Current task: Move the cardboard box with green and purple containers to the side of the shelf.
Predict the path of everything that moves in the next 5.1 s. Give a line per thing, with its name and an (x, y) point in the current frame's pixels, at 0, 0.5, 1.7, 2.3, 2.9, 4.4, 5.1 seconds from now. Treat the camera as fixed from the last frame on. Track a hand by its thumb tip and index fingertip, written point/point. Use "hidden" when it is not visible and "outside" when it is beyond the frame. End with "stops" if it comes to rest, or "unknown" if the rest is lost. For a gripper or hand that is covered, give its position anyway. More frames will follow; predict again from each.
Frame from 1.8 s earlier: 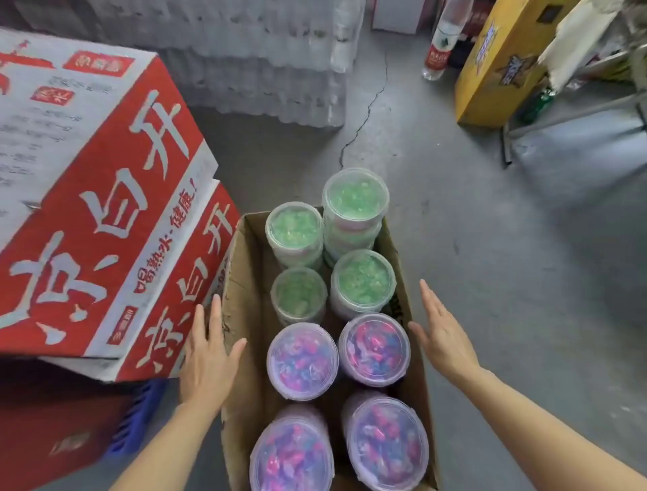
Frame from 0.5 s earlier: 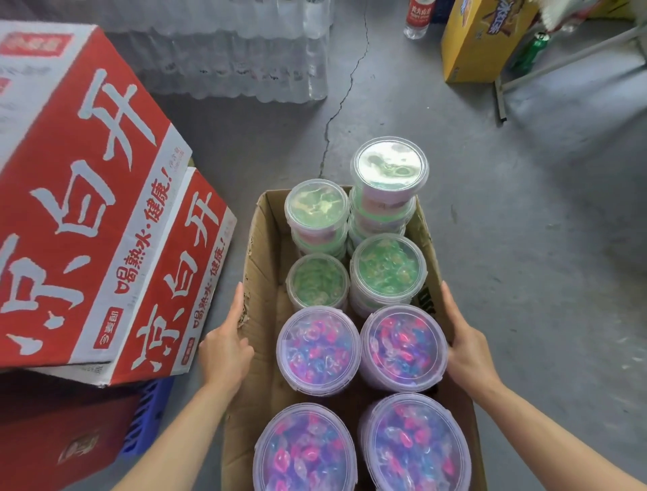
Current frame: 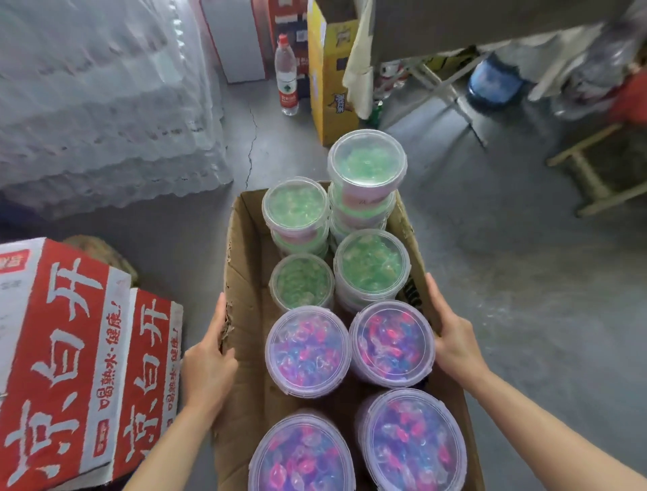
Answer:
cardboard box of containers: (339, 359) (561, 295) hidden hidden hidden hidden hidden
green container with pink label: (296, 210) (613, 25) hidden hidden hidden hidden hidden
green container with pink label: (367, 166) outside hidden hidden hidden hidden hidden
green container with pink label: (372, 266) outside hidden hidden hidden hidden hidden
green container with pink label: (301, 283) (546, 170) hidden hidden hidden hidden hidden
left hand: (234, 345)/(221, 294) (366, 220)/(402, 125) unknown
right hand: (402, 327)/(426, 271) outside unknown

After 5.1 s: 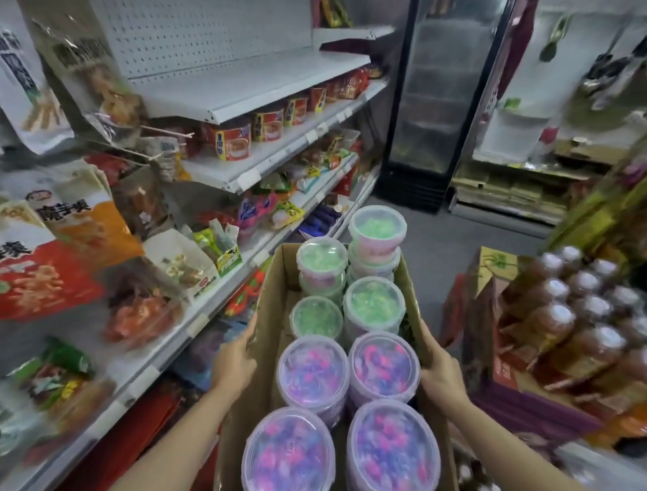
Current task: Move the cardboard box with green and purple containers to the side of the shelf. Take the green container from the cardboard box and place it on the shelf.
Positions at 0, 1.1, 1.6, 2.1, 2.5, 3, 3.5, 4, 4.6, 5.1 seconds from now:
cardboard box of containers: (339, 380) (260, 351) (260, 334) (260, 315) (261, 298) (261, 298) (261, 298) (261, 298) (261, 298) hidden
green container with pink label: (322, 262) (267, 295) (267, 301) (268, 306) (268, 309) (270, 310) (268, 311) (267, 301) (264, 237) (284, 159)
green container with pink label: (377, 232) (304, 285) (303, 293) (302, 299) (301, 305) (301, 305) (301, 305) (300, 300) (311, 233) (342, 168)
green container with pink label: (374, 306) (289, 333) (287, 334) (284, 336) (283, 337) (283, 337) (283, 337) (283, 337) (283, 337) hidden
green container with pink label: (316, 320) (253, 332) (253, 335) (252, 339) (252, 341) (252, 341) (252, 341) (252, 341) (252, 341) hidden
left hand: (244, 359)/(253, 310) (204, 358)/(217, 324) unknown
right hand: (396, 361)/(416, 311) (284, 362)/(308, 335) unknown

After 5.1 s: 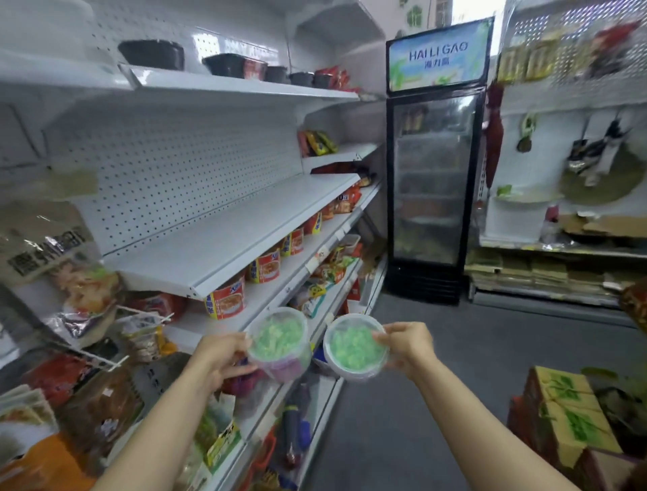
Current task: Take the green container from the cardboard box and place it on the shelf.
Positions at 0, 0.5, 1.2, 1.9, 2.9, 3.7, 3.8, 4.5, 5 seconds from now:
green container with pink label: (280, 343) (273, 258) (183, 231) (145, 238) (135, 241) (129, 243) stops
green container with pink label: (356, 346) (361, 261) (255, 213) (193, 224) (183, 226) (169, 227) stops
left hand: (252, 346)/(253, 340) (245, 263)/(244, 257) (155, 237)/(156, 230) (127, 239)/(125, 234) (163, 239)/(114, 246) (153, 244)/(108, 249) (153, 244)/(109, 249) (146, 247)/(114, 258) (187, 245)/(139, 236)
right hand: (368, 336)/(376, 331) (368, 253)/(374, 248) (261, 204)/(266, 204) (195, 209)/(197, 209) (185, 230)/(189, 207) (169, 225)/(176, 216) (170, 229)/(176, 216) (183, 234)/(188, 218) (225, 231)/(226, 202)

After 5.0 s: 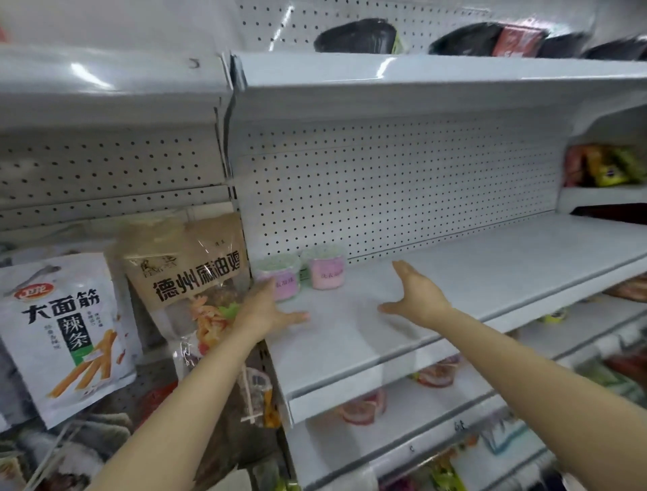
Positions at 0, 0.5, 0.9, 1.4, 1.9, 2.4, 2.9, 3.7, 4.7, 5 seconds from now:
left hand: (315, 316)/(279, 279) (315, 382)/(326, 269) outside/(347, 348) outside outside outside outside outside outside outside
right hand: (377, 307)/(395, 259) (436, 381)/(466, 277) outside/(616, 410) outside outside outside outside outside outside outside

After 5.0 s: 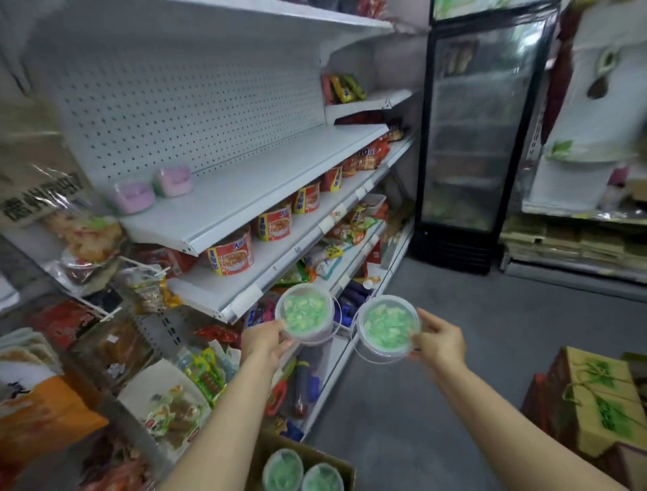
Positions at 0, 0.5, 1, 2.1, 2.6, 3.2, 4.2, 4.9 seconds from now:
green container with pink label: (305, 313) (312, 237) (271, 159) (224, 165) (222, 164) (213, 164) (205, 166) (204, 167)
green container with pink label: (388, 327) (395, 252) (348, 178) (260, 158) (252, 157) (245, 156) (235, 155) (234, 154)
left hand: (287, 326)/(285, 323) (293, 247)/(286, 247) (254, 171)/(249, 168) (208, 169)/(205, 162) (222, 176)/(214, 174) (227, 164)/(202, 172) (219, 166)/(198, 175) (219, 166)/(195, 175)
right hand: (410, 339)/(415, 311) (414, 262)/(422, 239) (365, 184)/(368, 168) (271, 147)/(266, 143) (265, 152)/(263, 148) (245, 157)/(251, 148) (236, 157)/(240, 152) (240, 162)/(240, 151)

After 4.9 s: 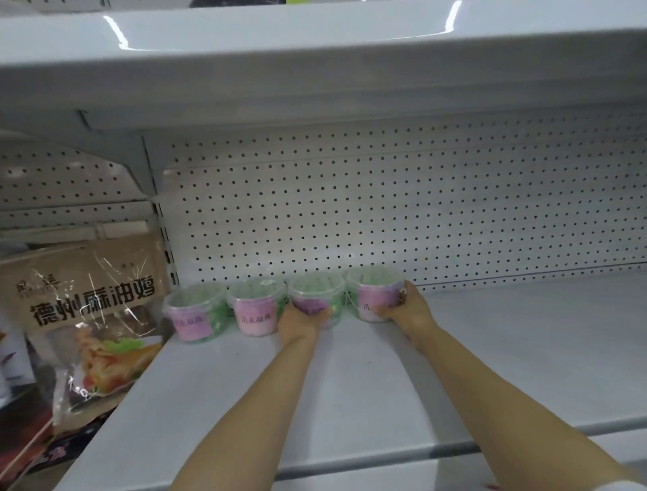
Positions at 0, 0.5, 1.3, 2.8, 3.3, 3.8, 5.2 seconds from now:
left hand: (333, 307)/(300, 305) (323, 319)/(297, 314) (231, 435)/(245, 319) outside outside outside outside
right hand: (373, 311)/(391, 289) (379, 319)/(414, 287) (339, 473)/(422, 376) unknown

